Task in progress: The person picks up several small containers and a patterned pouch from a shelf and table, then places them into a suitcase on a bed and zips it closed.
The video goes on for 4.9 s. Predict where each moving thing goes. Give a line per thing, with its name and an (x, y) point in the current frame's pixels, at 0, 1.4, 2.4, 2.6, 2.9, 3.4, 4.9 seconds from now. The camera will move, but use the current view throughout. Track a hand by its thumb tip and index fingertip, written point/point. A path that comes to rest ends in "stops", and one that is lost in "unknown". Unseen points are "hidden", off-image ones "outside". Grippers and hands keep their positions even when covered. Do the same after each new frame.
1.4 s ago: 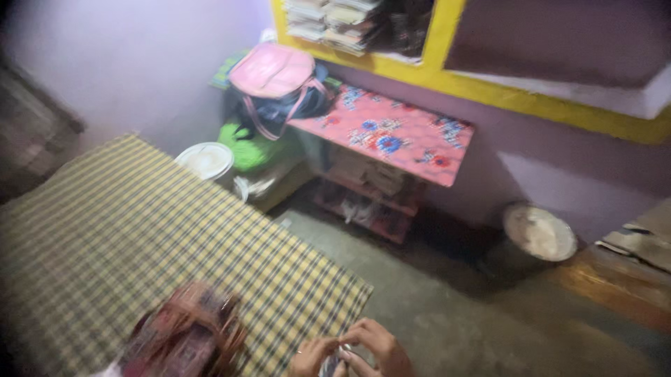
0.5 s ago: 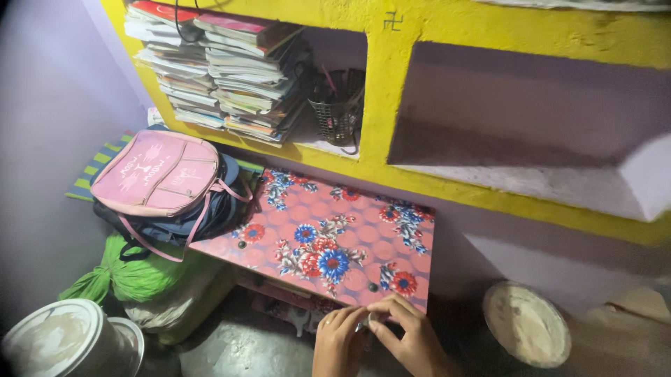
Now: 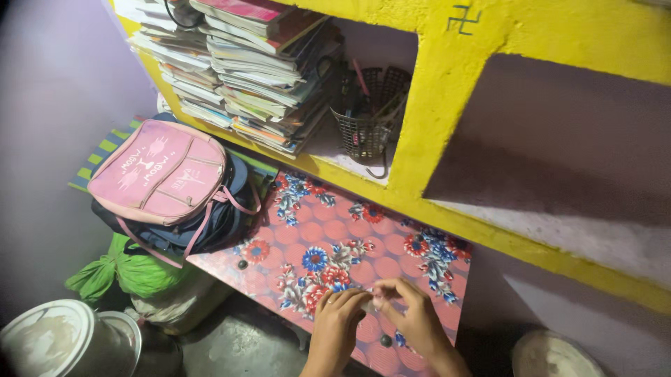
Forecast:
dark plastic lattice basket: (369, 120) (335, 223) (346, 249) (348, 245) (349, 245) (352, 246) (329, 230)
small white and blue packet: (373, 302) (286, 260) stops
left hand: (363, 315)/(369, 296) (303, 276)/(314, 272) (322, 280)/(319, 273) (322, 280)/(321, 272) (322, 278)/(323, 273) (321, 278)/(321, 273) (293, 254)/(300, 250)
right hand: (377, 302)/(378, 286) (346, 260)/(347, 256) (356, 255)/(355, 257) (358, 258)/(353, 260) (359, 258)/(357, 262) (357, 262)/(358, 265) (358, 215)/(357, 233)

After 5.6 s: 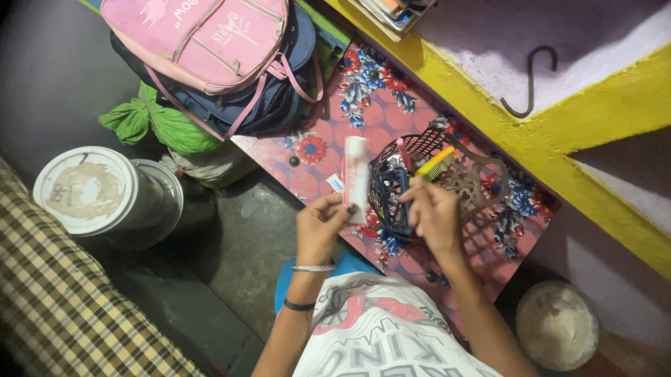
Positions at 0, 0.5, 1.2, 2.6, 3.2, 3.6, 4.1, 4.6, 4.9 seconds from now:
dark plastic lattice basket: (428, 188) (428, 188) (428, 188) (424, 188) (454, 163) (514, 50) outside (522, 22) (507, 22)
white and red tube: (356, 180) (321, 175) (337, 180) (358, 188) (335, 179) (411, 134) (460, 73) (476, 53) (486, 41)
small white and blue packet: (335, 183) (340, 188) (433, 176) hidden hidden hidden hidden hidden hidden
left hand: (349, 212)/(351, 200) (326, 201)/(322, 192) (346, 206)/(340, 191) (370, 209)/(367, 204) (374, 193)/(351, 197) (439, 158)/(414, 146) (460, 99)/(454, 43) (470, 80)/(466, 32) (476, 62)/(477, 22)
right hand: (413, 186)/(401, 202) (346, 207)/(348, 202) (422, 199)/(430, 198) (442, 215)/(445, 220) (510, 202)/(491, 205) (550, 110)/(545, 111) (477, 100)/(517, 77) (474, 82)/(516, 50) (481, 67)/(513, 44)

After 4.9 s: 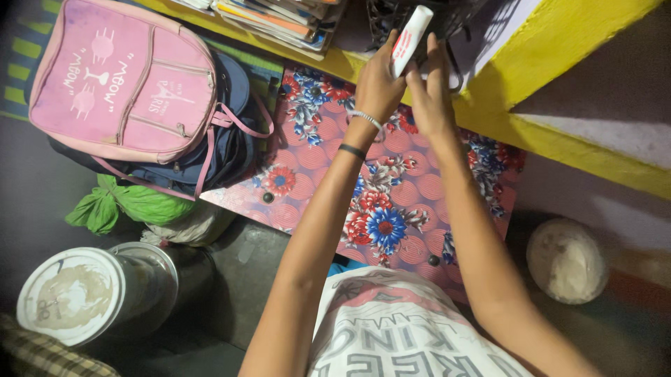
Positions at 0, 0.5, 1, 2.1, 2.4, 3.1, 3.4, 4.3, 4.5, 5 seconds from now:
white and red tube: (409, 41) (408, 74) (410, 186) (380, 240) (390, 221) (407, 243) (429, 239) outside outside outside
left hand: (406, 63)/(394, 26) (410, 105)/(392, 85) (411, 202)/(408, 187) (391, 224)/(397, 230) (394, 229)/(389, 233) (421, 238)/(416, 240) (434, 247)/(425, 238) (590, 336)/(605, 335) outside outside
right hand: (411, 67)/(435, 37) (417, 85)/(424, 63) (434, 165)/(424, 167) (405, 217)/(396, 209) (400, 213)/(399, 213) (417, 209)/(431, 223) (441, 209)/(448, 233) outside outside outside

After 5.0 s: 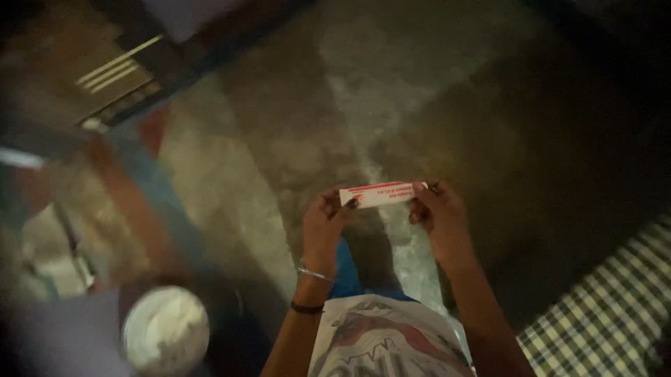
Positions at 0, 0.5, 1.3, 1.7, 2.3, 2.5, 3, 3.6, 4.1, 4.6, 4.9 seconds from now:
white and red tube: (382, 195) (486, 157) outside outside outside outside hidden hidden hidden hidden hidden
left hand: (352, 201)/(346, 192) (457, 150)/(451, 143) outside outside outside outside outside outside outside outside outside
right hand: (419, 187)/(415, 191) (526, 159)/(515, 162) outside outside outside outside outside outside outside outside outside

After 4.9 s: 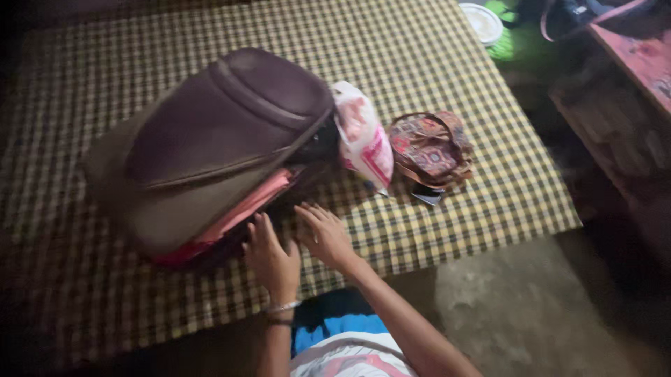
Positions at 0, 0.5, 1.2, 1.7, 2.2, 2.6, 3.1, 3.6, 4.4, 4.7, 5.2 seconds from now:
left hand: (291, 239)/(263, 214) (425, 302)/(420, 253) (518, 267)/(529, 216) (593, 234)/(605, 185) (651, 198)/(658, 153) (643, 138)/(647, 102) (628, 55)/(629, 19) (653, 3)/outside outside outside (643, 6)/outside
right hand: (302, 238)/(297, 206) (440, 289)/(462, 262) (549, 283)/(598, 272) (629, 260)/outside outside (666, 147)/outside outside outside outside outside outside

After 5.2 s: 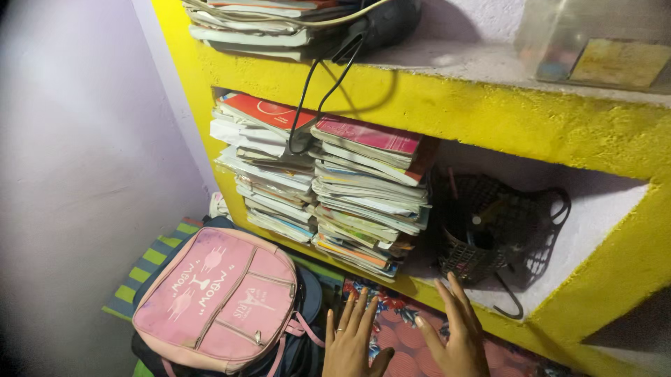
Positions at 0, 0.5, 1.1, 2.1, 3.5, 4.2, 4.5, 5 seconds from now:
left hand: (390, 353)/(372, 296) (397, 352)/(382, 296) (405, 365)/(397, 310) outside outside outside outside outside
right hand: (420, 317)/(440, 278) (426, 314)/(448, 279) (439, 336)/(463, 300) outside outside outside outside outside

